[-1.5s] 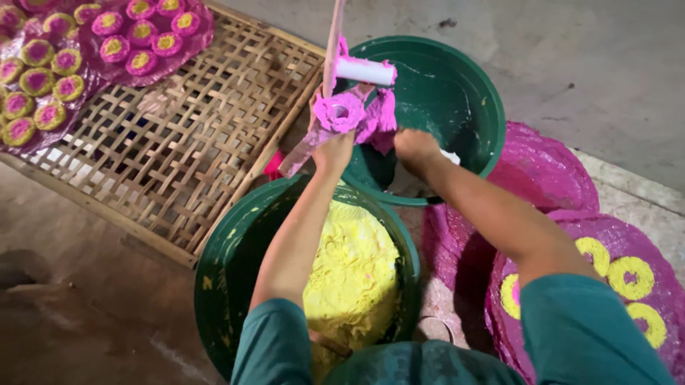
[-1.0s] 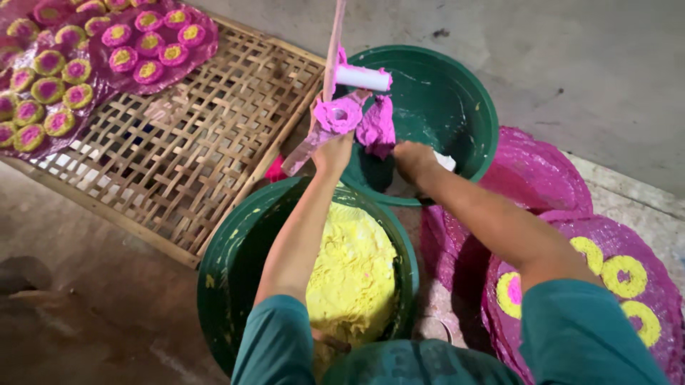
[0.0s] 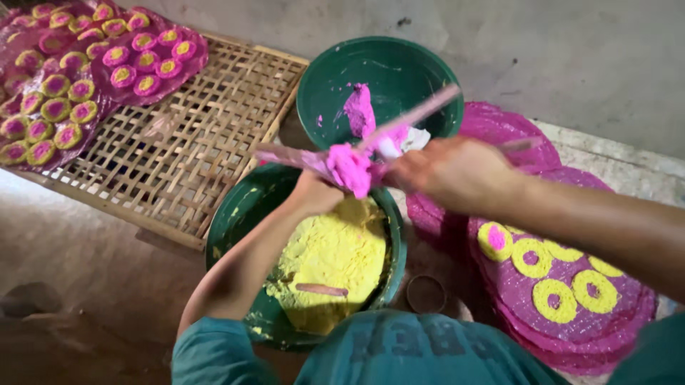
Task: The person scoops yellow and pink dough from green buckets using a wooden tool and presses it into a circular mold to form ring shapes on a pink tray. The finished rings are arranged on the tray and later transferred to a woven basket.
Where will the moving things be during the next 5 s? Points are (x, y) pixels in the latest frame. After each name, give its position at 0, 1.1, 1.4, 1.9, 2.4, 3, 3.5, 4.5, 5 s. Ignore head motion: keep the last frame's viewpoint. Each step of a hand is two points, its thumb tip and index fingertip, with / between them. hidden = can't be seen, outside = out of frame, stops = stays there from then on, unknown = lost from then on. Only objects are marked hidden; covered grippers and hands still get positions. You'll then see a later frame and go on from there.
wooden dough press with pink stains: (345, 160) (349, 189) (301, 160) (307, 155) (307, 157) (318, 200) (322, 208) (323, 157) (297, 136)
wooden spatula with pink dough: (439, 160) (468, 208) (408, 176) (393, 173) (401, 190) (442, 207) (446, 214) (401, 175) (389, 209)
left hand: (355, 179)/(355, 159) (353, 204)/(351, 163) (315, 172)/(295, 145) (299, 134)/(294, 106) (336, 143)/(309, 117) (340, 212)/(340, 185) (342, 215)/(339, 181) (323, 130)/(304, 107) (313, 158)/(315, 141)
right hand: (431, 175)/(421, 166) (406, 218)/(392, 197) (439, 198)/(421, 165) (410, 204)/(399, 177) (425, 206)/(408, 184) (443, 224)/(435, 212) (449, 233)/(431, 213) (413, 203)/(401, 179) (416, 212)/(406, 187)

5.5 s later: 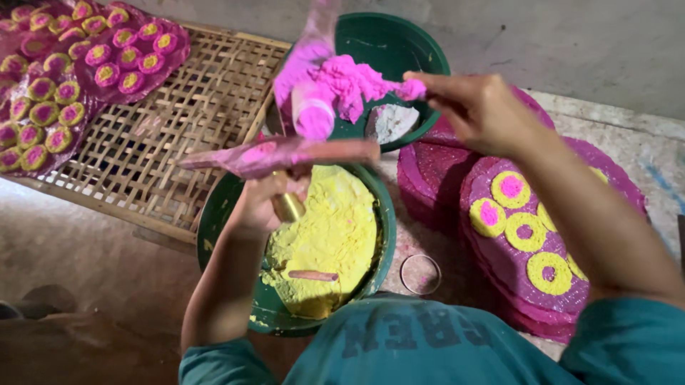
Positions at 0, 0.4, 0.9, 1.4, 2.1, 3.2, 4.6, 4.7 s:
wooden dough press with pink stains: (284, 141) (267, 97) (348, 143) (438, 254) (583, 239) (542, 230) (557, 200) (555, 200)
wooden spatula with pink dough: (405, 88) (354, 121) (363, 122) (376, 125) stops
left hand: (290, 182)/(300, 156) (277, 125)/(277, 116) (341, 197)/(353, 180) (445, 274)/(449, 245) (518, 247)/(565, 183) (468, 169)/(490, 168) (490, 135)/(506, 138) (488, 137)/(504, 140)
right hand: (434, 107)/(411, 81) (381, 136)/(369, 122) (409, 87)/(377, 48) (516, 302)/(516, 268) (677, 286)/(572, 291) (590, 260)/(566, 279) (599, 223)/(587, 251) (598, 222)/(589, 256)

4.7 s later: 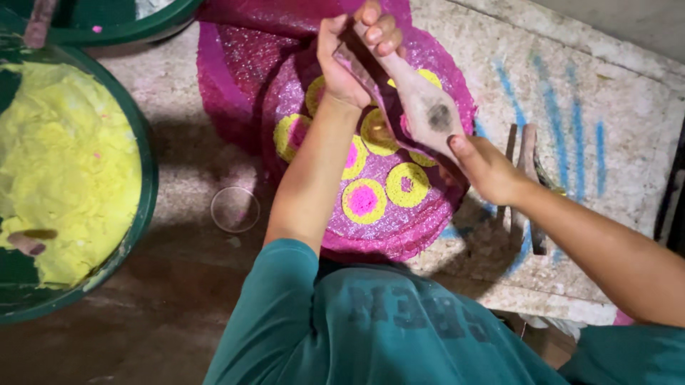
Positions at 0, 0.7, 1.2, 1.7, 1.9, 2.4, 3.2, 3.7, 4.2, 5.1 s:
wooden dough press with pink stains: (423, 112) (459, 153) (462, 143) (485, 123) (478, 126) (487, 72) (429, 47) (399, 31) outside outside
left hand: (346, 20)/(367, 27) (384, 66)/(409, 70) (381, 41)/(425, 54) (413, 9)/(439, 33) (408, 18)/(432, 43) outside outside outside (239, 128)/(240, 114) (282, 69)/(275, 54)
right hand: (461, 136)/(449, 169) (499, 178)/(479, 204) (495, 170)/(476, 193) (522, 152)/(503, 177) (513, 151)/(497, 176) (525, 102)/(503, 133) (463, 75)/(452, 89) (434, 54)/(425, 63) (376, 2)/outside (452, 148)/(462, 141)

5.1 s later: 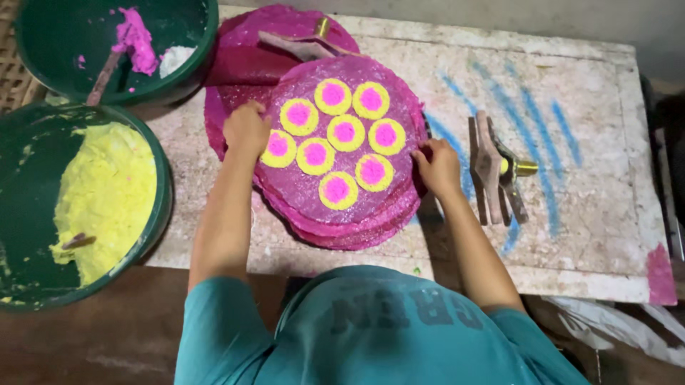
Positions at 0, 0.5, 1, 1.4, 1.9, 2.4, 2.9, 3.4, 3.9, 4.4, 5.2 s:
wooden dough press with yellow stains: (497, 167) (497, 167) (497, 167) (497, 167) (497, 167) (497, 167) (497, 167) (497, 167) (497, 167) (497, 167) (508, 126)
pink mesh sheet with nine dough rings: (338, 139) (338, 139) (338, 139) (338, 139) (346, 134) (343, 131) (457, 82) (546, 99) stops
thin white ring mold: (244, 219) (244, 219) (244, 219) (244, 219) (244, 219) (244, 219) (244, 219) (244, 219) (244, 219) (244, 219) (315, 161)
left hand: (267, 121)/(261, 112) (277, 131)/(283, 120) (273, 126)/(281, 111) (270, 121)/(279, 105) (266, 124)/(274, 110) (260, 129)/(266, 114) (397, 61)/(407, 41) (522, 50)/(530, 37) (316, 153)/(310, 137) (237, 222)/(216, 221) (346, 190)/(345, 159)
right hand: (414, 154)/(422, 147) (417, 149)/(422, 144) (416, 148)/(421, 130) (415, 142)/(421, 139) (417, 137)/(423, 133) (423, 113)/(421, 109) (569, 57)/(565, 56) (654, 91)/(683, 73) (532, 189)/(551, 170) (473, 200)/(521, 164) (481, 174)/(493, 155)

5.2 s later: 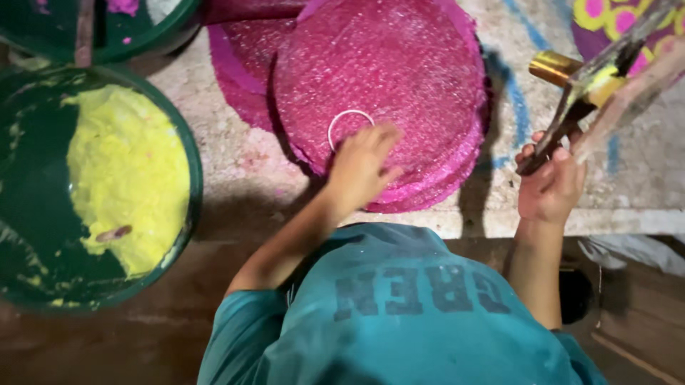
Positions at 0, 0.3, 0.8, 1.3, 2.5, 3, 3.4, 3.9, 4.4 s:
wooden dough press with yellow stains: (608, 91) (612, 90) (602, 89) (570, 78) (305, 107) (306, 88) (332, 99) (509, 47) (503, 173)
thin white ring mold: (351, 132) (339, 140) (323, 135) (323, 135) (323, 135) (323, 135) (323, 135) (312, 137) (322, 150)
left hand: (393, 169)/(392, 133) (394, 169)/(400, 153) (313, 177)/(273, 167) (298, 161)/(276, 145) (179, 84)/(211, 88) (174, 59)/(212, 69) (214, 74)/(244, 82) (329, 160)/(292, 102) (454, 244)/(456, 146)
right hand: (564, 153)/(573, 123) (563, 157)/(583, 131) (555, 155)/(577, 127) (531, 149)/(548, 119) (345, 102)/(388, 133) (339, 90)/(357, 100) (369, 91)/(393, 112) (553, 106)/(494, 122) (530, 240)/(524, 210)

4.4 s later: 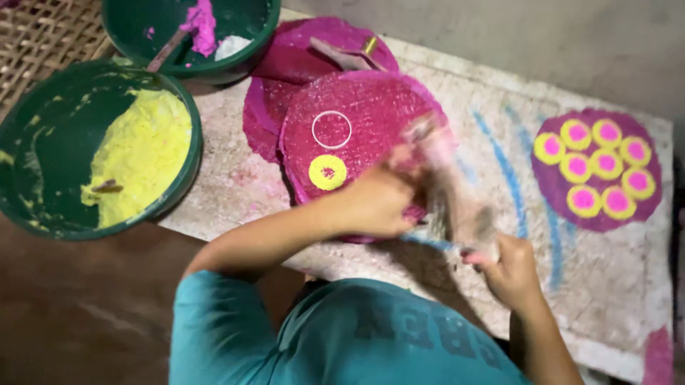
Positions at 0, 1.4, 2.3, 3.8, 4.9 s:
wooden dough press with yellow stains: (458, 198) outside outside outside (1, 143)
wooden spatula with yellow dough: (105, 187) (147, 170) (159, 171) (37, 122) (107, 188)
left hand: (406, 237)/(425, 160) outside outside (39, 149)/(1, 132) (56, 171)/(61, 143)
right hand: (471, 262)/(477, 247) (105, 169)/(116, 160) (146, 163)/(125, 171) (87, 121)/(49, 98) (67, 114)/(54, 81)

